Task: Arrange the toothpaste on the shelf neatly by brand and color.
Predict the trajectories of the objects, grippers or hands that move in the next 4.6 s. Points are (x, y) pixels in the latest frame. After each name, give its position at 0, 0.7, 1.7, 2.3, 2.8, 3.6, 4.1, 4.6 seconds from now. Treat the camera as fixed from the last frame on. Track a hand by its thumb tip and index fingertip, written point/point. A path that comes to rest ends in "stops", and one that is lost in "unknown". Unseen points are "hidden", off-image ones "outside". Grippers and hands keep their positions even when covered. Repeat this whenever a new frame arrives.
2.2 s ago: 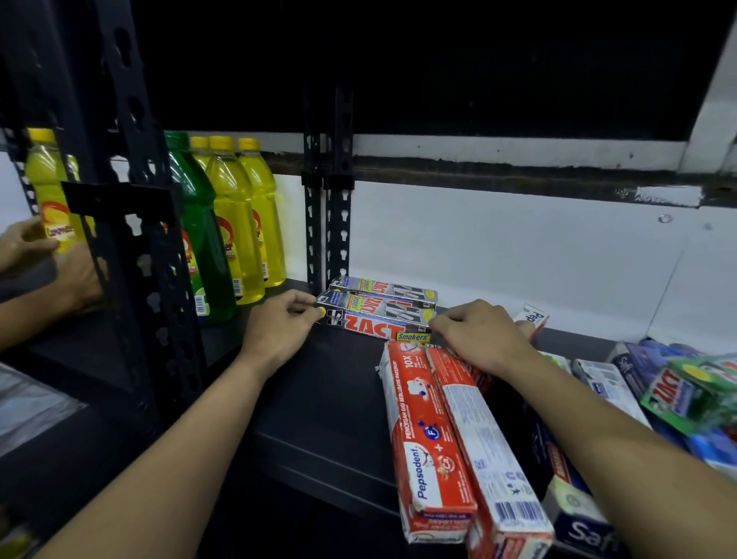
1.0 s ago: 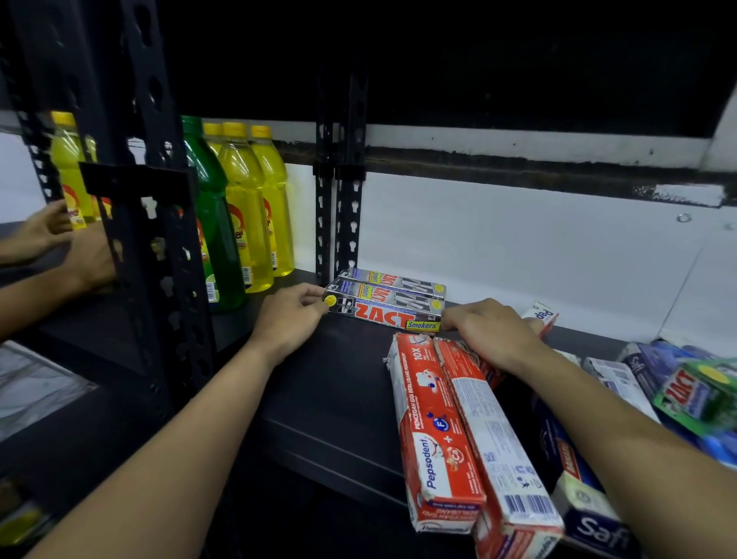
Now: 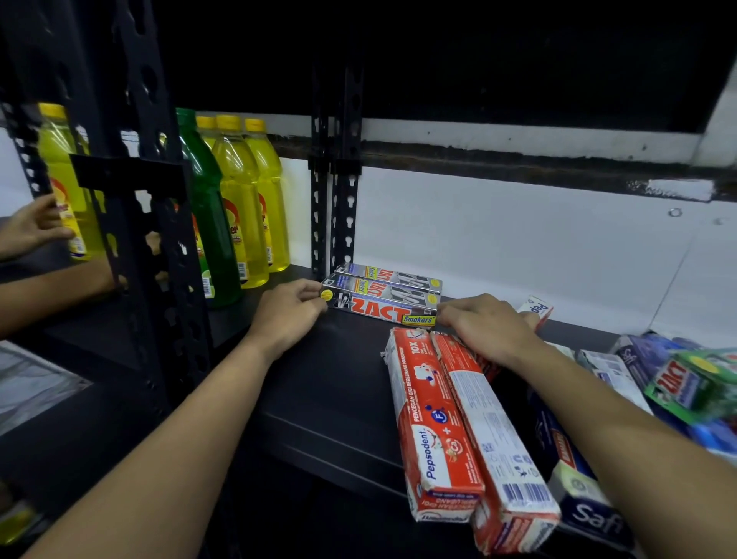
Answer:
left hand: (323, 304)/(326, 288) (332, 301)/(327, 281) outside/(527, 417) outside/(576, 434) outside/(731, 423) outside outside outside
right hand: (444, 307)/(431, 321) (460, 325)/(460, 305) (597, 479)/(570, 436) (713, 538)/(682, 481) outside outside outside outside

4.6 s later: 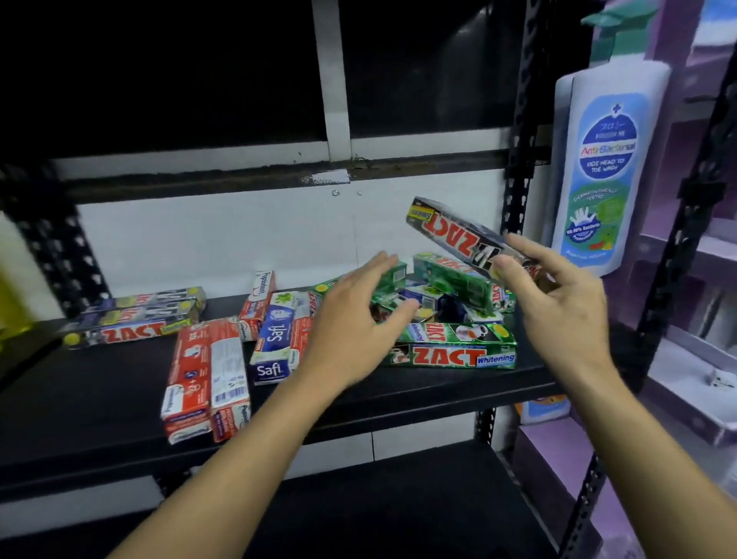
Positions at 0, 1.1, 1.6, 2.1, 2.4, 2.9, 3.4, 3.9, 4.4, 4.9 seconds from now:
black Zact Smokers toothpaste box: (470, 241) (88, 353) (111, 370) (124, 366) (124, 353) (126, 354) (136, 346) (140, 346) stops
left hand: (417, 297)/(400, 249) outside (41, 391)/outside (43, 372)/outside (50, 350)/(13, 351) (45, 363)/(11, 358) (58, 364)/(22, 349) (45, 369)/(27, 350) (47, 370)/(30, 346) (47, 371)/(33, 340)
right hand: (503, 257)/(509, 236) (125, 341)/(142, 306) (118, 338)/(154, 325) (121, 357)/(169, 341) (119, 347)/(161, 337) (148, 347)/(176, 331) (154, 341)/(182, 329) (158, 335)/(180, 324) (162, 331)/(176, 326) (161, 329)/(176, 328)

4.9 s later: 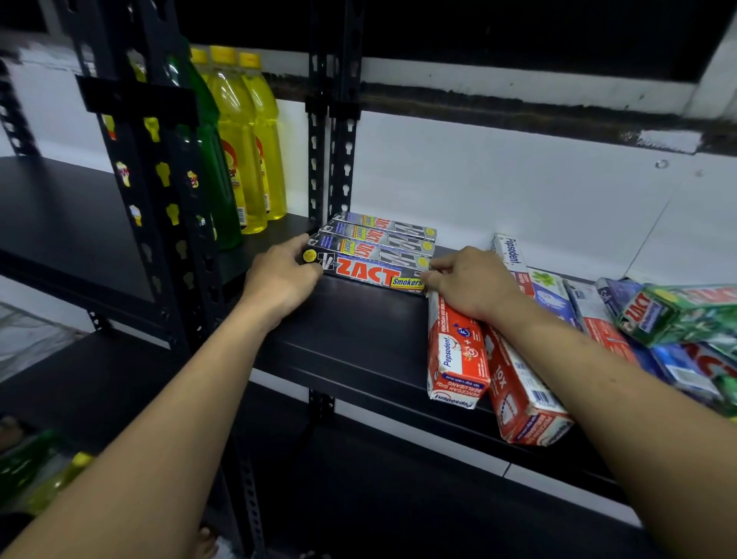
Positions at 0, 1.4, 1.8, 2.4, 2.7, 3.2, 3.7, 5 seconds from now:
black Zact Smokers toothpaste box: hidden outside outside outside outside outside outside (578, 278)
green Zact toothpaste box: (682, 313) (682, 313) (690, 306) outside outside outside outside outside
left hand: (317, 266)/(311, 231) (589, 286)/(564, 234) (736, 343)/(705, 280) outside outside outside outside (519, 305)/(513, 241)
right hand: (422, 266)/(425, 267) outside outside outside outside outside outside (633, 295)/(651, 247)

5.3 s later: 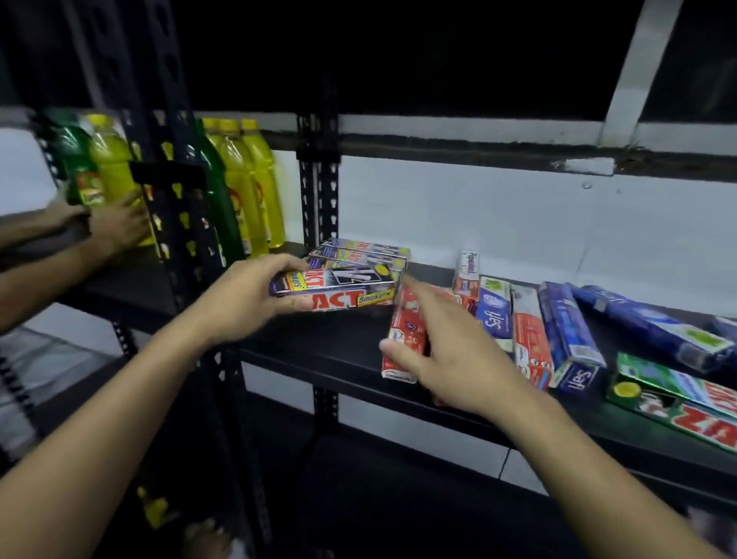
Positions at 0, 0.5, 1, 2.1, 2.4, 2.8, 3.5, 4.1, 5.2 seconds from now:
black Zact Smokers toothpaste box: (336, 289) (341, 317) (338, 305) (337, 296) stops
large red Pepsodent box: (443, 302) (444, 305) (455, 373) (440, 370) (440, 370) (440, 370) (440, 370) (440, 370) (478, 347)
left hand: (312, 306)/(311, 271) (318, 322)/(321, 283) (317, 302)/(310, 266) (300, 276)/(289, 267) (299, 276)/(290, 267) (298, 276)/(290, 267) (299, 274)/(291, 267) (302, 279)/(297, 270) (439, 361)/(441, 321)
right hand: (381, 339)/(398, 273) (388, 356)/(395, 315) (371, 329)/(393, 304) (383, 294)/(385, 294) (388, 296)/(383, 293) (386, 296)/(383, 293) (386, 298)/(383, 290) (431, 306)/(427, 292) (470, 381)/(498, 329)

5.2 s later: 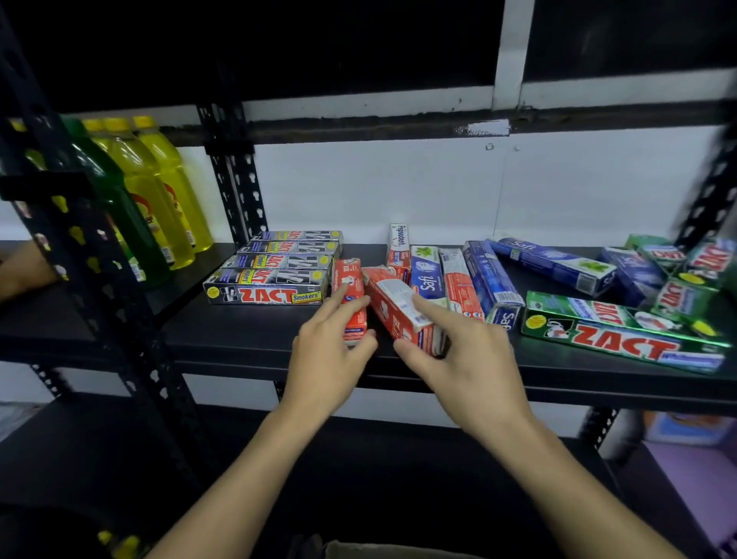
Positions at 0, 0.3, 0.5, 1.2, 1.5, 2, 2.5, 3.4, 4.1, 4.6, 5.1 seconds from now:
large red Pepsodent box: (349, 297) (348, 275) (396, 249) (565, 287) (562, 279) stops
large red Pepsodent box: (401, 309) (432, 278) (493, 248) (612, 284) (603, 266) stops
small white and red Pepsodent box: (398, 249) (398, 249) (398, 249) (398, 249) (398, 249) (398, 249) (392, 276) (410, 314) (403, 270) (395, 232) (388, 232)
blue Safi box with mint leaf: (427, 280) (427, 280) (427, 280) (427, 280) (427, 280) (426, 277) (440, 265) (433, 280) stops
small red and white Pepsodent box: (459, 284) (459, 284) (459, 284) (459, 284) (460, 281) (461, 277) (470, 258) (433, 282) stops
blue Safi toothpaste box: (492, 284) (492, 284) (492, 284) (492, 284) (492, 284) (493, 280) (503, 266) (491, 246) stops
left hand: (373, 330)/(369, 292) (365, 291)/(359, 252) (418, 273)/(409, 232) (621, 324)/(596, 260) (520, 261)/(524, 237) (382, 282)/(392, 257) (387, 301)/(389, 273) (392, 325)/(382, 274) (327, 264)/(319, 249) (335, 282)/(318, 258) (330, 279)/(318, 257)
right hand: (397, 341)/(417, 289) (449, 286)/(461, 253) (526, 262)/(541, 229) (636, 317)/(642, 275) (597, 304)/(594, 276) (409, 327)/(417, 285) (443, 297)/(446, 282) (456, 318)/(450, 325) (423, 271)/(427, 237) (417, 230)/(420, 212) (416, 226)/(414, 215)

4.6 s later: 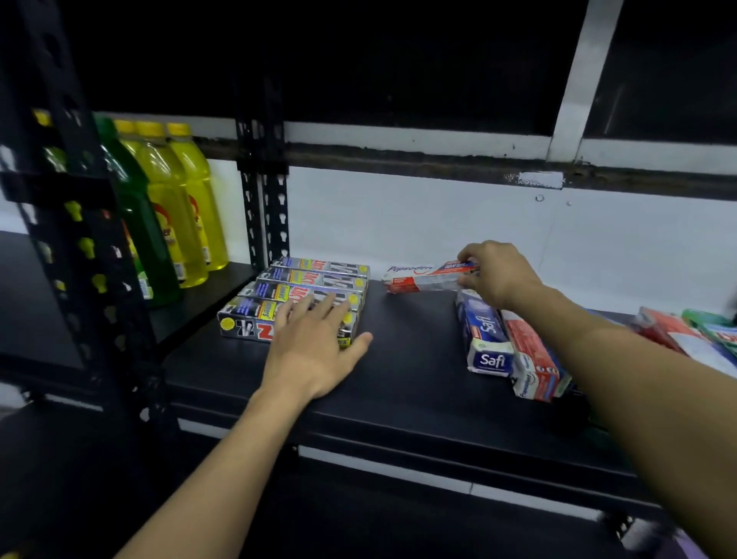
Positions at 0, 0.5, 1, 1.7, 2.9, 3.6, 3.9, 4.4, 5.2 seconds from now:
small white and red Pepsodent box: (431, 277) (420, 275) (423, 279) (418, 279) (417, 283) (418, 282) (419, 283) (426, 285) (426, 285)
blue Safi box with mint leaf: (484, 332) (484, 332) (484, 332) (484, 332) (484, 332) (484, 332) (484, 332) (484, 332) (492, 348)
left hand: (369, 330)/(349, 298) (364, 325)/(350, 297) (362, 326)/(348, 299) (363, 324)/(349, 298) (361, 325)/(349, 299) (360, 324)/(349, 299) (360, 323)/(348, 297) (366, 323)/(356, 296) (537, 410)/(506, 368)
right hand: (459, 279)/(463, 259) (454, 273)/(451, 260) (451, 299)/(467, 264) (438, 289)/(437, 271) (447, 286)/(439, 281) (451, 288)/(440, 278) (453, 286)/(442, 276) (524, 337)/(499, 315) (638, 455)/(620, 420)

